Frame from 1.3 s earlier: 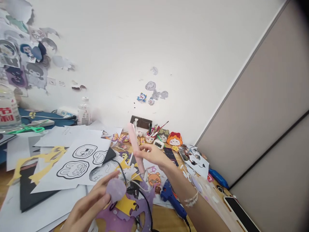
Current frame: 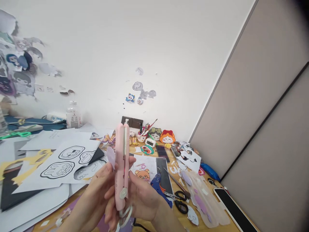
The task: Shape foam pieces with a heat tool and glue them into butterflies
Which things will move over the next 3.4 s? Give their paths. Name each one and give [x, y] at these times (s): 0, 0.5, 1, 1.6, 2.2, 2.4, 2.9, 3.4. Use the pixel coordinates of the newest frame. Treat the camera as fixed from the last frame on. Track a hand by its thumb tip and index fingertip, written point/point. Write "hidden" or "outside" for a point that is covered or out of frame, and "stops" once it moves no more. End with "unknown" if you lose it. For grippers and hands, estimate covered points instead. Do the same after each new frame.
pink mini hair straightener: [122, 166] [119, 170] [145, 134] [147, 137] [146, 138] [146, 137] [137, 134] [133, 138]
light purple oval foam piece: [112, 158] [97, 172] [120, 127] [121, 125] [128, 132] [128, 127] [127, 130] [120, 137]
left hand: [116, 162]/[127, 159] [101, 181]/[101, 190] [115, 128]/[117, 136] [118, 126]/[118, 129] [125, 129]/[120, 137] [126, 129]/[122, 137] [125, 132]/[123, 135] [123, 128]/[119, 128]
right hand: [131, 166]/[103, 200] [131, 172]/[103, 192] [150, 139]/[135, 141] [150, 132]/[140, 134] [153, 133]/[139, 135] [151, 134]/[141, 136] [140, 138]/[137, 137] [136, 145]/[138, 140]

